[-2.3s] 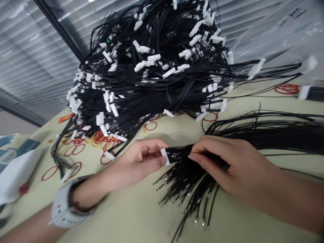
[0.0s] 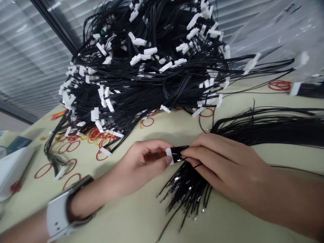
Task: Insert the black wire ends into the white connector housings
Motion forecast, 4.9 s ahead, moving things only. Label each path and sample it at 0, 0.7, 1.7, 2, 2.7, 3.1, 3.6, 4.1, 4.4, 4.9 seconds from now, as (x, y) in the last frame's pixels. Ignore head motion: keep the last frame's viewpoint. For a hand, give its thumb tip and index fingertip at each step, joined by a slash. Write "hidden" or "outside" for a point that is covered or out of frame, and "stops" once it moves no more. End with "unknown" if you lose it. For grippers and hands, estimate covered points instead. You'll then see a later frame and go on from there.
white connector housing with black wires: (171, 156) (175, 163) (170, 152) (170, 152) (171, 153) (170, 153) (173, 158) (165, 144) (165, 145) (166, 147)
left hand: (174, 159)/(177, 161) (176, 169)/(181, 170) (172, 154)/(176, 152) (173, 155)/(177, 152) (173, 155)/(180, 155) (172, 155)/(177, 157) (174, 159)/(178, 166) (168, 145)/(169, 144) (169, 145)/(174, 146) (169, 148)/(174, 148)
right hand: (196, 158)/(183, 157) (197, 162)/(185, 166) (196, 147)/(188, 149) (196, 150)/(188, 151) (198, 155)/(185, 152) (198, 156)/(184, 152) (194, 157)/(178, 155) (189, 164)/(187, 167) (189, 161)/(179, 149) (193, 151)/(186, 153)

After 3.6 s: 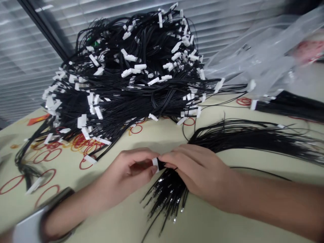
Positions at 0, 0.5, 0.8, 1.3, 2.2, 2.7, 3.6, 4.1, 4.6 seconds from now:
white connector housing with black wires: (157, 164) (151, 151) (151, 153) (151, 154) (153, 154) (152, 153) stops
left hand: (158, 165)/(161, 171) (153, 152)/(154, 152) (154, 153)/(158, 153) (154, 155)/(159, 155) (156, 156)/(161, 156) (155, 155)/(160, 155) (154, 152)/(157, 152) stops
right hand: (175, 162)/(162, 162) (170, 169)/(168, 172) (169, 166)/(163, 155) (175, 158)/(170, 159) (175, 165)/(172, 167) (179, 163)/(177, 170) (170, 169)/(164, 176) (174, 160)/(172, 166) (176, 155)/(174, 161)

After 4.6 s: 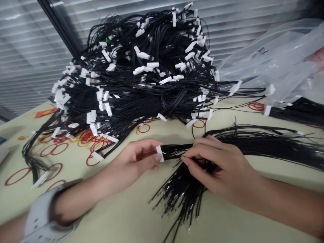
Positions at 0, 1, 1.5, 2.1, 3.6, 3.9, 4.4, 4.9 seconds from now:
white connector housing with black wires: (161, 153) (164, 158) (165, 160) (168, 161) (166, 157) (163, 154) (164, 157) (164, 158)
left hand: (165, 155)/(169, 153) (167, 159)/(172, 158) (168, 162)/(172, 159) (170, 163)/(174, 162) (168, 161)/(174, 157) (165, 155)/(169, 153) (165, 160)/(171, 155) (166, 160)/(172, 155)
right hand: (189, 157)/(187, 164) (190, 159)/(190, 166) (187, 164)/(183, 170) (189, 167)/(175, 162) (187, 165)/(181, 163) (191, 175)/(194, 183) (187, 160)/(184, 167) (185, 161)/(186, 171)

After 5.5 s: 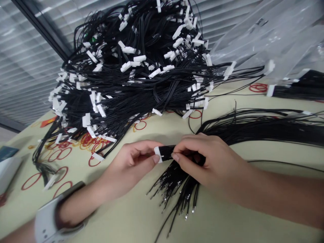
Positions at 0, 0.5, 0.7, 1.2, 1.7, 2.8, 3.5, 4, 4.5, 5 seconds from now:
white connector housing with black wires: (159, 154) (158, 150) (154, 144) (153, 145) (156, 147) (156, 148) (156, 148) (159, 152) (161, 155) (162, 159)
left hand: (162, 156)/(168, 150) (162, 152)/(167, 147) (159, 145)/(163, 140) (159, 145)/(162, 143) (160, 149)/(163, 145) (160, 151)/(163, 147) (159, 151)/(162, 146) (162, 155)/(166, 148) (164, 158)/(168, 150) (165, 162)/(173, 154)
right hand: (177, 154)/(176, 163) (180, 156)/(174, 155) (185, 164)/(183, 172) (187, 157)/(182, 166) (184, 149)/(184, 156) (184, 149)/(183, 157) (182, 150)/(180, 157) (180, 152)/(180, 159) (178, 155)/(178, 161) (178, 159)/(181, 167)

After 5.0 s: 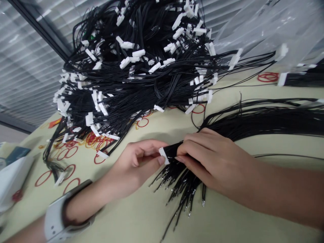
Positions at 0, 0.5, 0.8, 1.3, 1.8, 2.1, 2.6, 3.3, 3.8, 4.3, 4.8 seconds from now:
white connector housing with black wires: (165, 155) (165, 153) (166, 154) (169, 161) (165, 117) (172, 104) (190, 69) hidden (143, 100) hidden hidden
left hand: (168, 158)/(176, 150) (168, 155)/(173, 147) (168, 155)/(174, 149) (171, 166)/(178, 157) (163, 120)/(165, 117) (213, 135)/(200, 133) (197, 156)/(188, 151) (185, 142)/(173, 164) (209, 172)/(191, 146) (294, 241)/(222, 138) (214, 163)/(189, 129)
right hand: (181, 154)/(184, 163) (186, 154)/(181, 158) (193, 156)/(180, 160) (189, 162)/(181, 169) (175, 128)/(169, 120) (183, 114)/(176, 114) unknown

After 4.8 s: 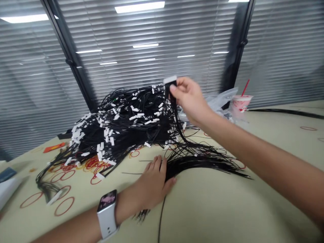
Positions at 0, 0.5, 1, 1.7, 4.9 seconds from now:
white connector housing with black wires: (171, 83) (210, 59) (250, 34) (185, 32) (305, 152)
left hand: (175, 178)/(166, 160) (173, 177)/(168, 161) (172, 175)/(170, 160) (171, 151)/(162, 133) unknown

